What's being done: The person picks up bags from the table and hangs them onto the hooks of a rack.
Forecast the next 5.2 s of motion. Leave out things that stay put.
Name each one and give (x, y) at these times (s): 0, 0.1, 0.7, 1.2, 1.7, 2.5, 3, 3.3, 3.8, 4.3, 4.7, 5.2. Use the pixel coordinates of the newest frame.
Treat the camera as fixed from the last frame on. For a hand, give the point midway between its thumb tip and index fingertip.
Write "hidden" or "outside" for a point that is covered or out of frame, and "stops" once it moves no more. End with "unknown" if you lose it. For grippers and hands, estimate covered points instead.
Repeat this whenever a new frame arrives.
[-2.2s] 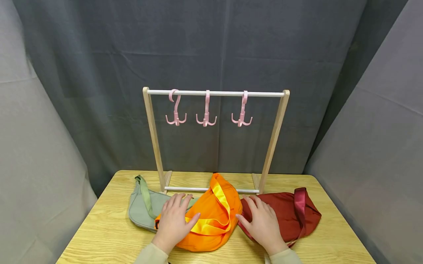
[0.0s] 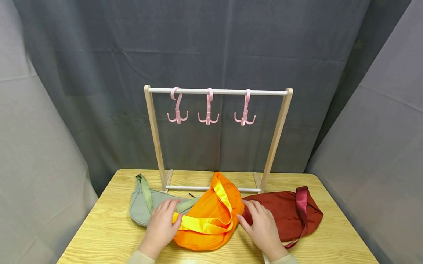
sage green shoulder bag: (153, 202) (153, 202) (153, 202) (153, 202) (153, 202) (161, 205) (161, 205) (161, 205) (161, 206) (162, 207) (164, 206) (168, 208)
left hand: (189, 206) (186, 205) (172, 205) (163, 206) (161, 208) (163, 215) (162, 213) (162, 208) (164, 201) (168, 196) (172, 193) (175, 191)
right hand: (244, 207) (244, 207) (242, 205) (240, 203) (240, 203) (238, 204) (234, 203) (232, 203) (229, 203) (222, 202) (218, 200) (212, 199)

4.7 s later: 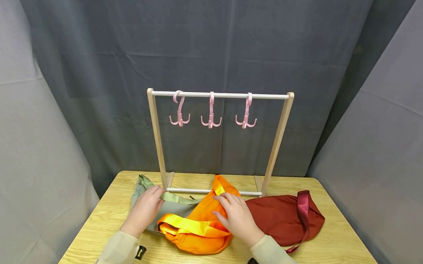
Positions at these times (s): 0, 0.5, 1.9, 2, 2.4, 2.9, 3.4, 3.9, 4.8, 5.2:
sage green shoulder bag: (165, 209) (168, 211) (174, 213) (174, 213) (173, 213) (174, 213) (172, 213) (169, 212) stops
left hand: (173, 195) (176, 193) (184, 198) (184, 199) (184, 199) (183, 199) (182, 198) (176, 196) (170, 189) (168, 186)
right hand: (219, 203) (213, 202) (191, 199) (190, 200) (189, 202) (190, 201) (192, 199) (194, 196) (197, 188) (198, 183)

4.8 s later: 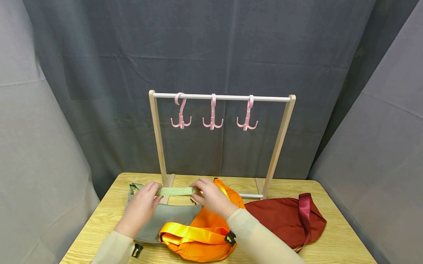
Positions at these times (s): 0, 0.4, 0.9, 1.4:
left hand: (171, 192) (169, 188) (167, 182) (166, 175)
right hand: (198, 191) (199, 186) (198, 180) (198, 173)

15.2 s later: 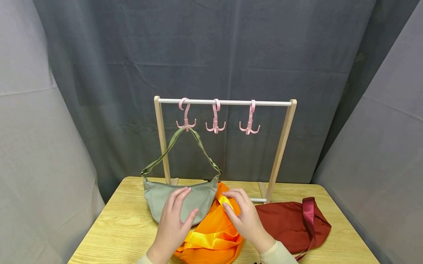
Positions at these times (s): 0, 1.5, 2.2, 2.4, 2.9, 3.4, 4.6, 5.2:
left hand: (201, 197) (209, 212) (210, 214) (210, 215) (212, 220) (215, 224) (217, 238) (215, 240)
right hand: (229, 198) (239, 210) (240, 212) (240, 212) (240, 215) (239, 219) (229, 235) (233, 236)

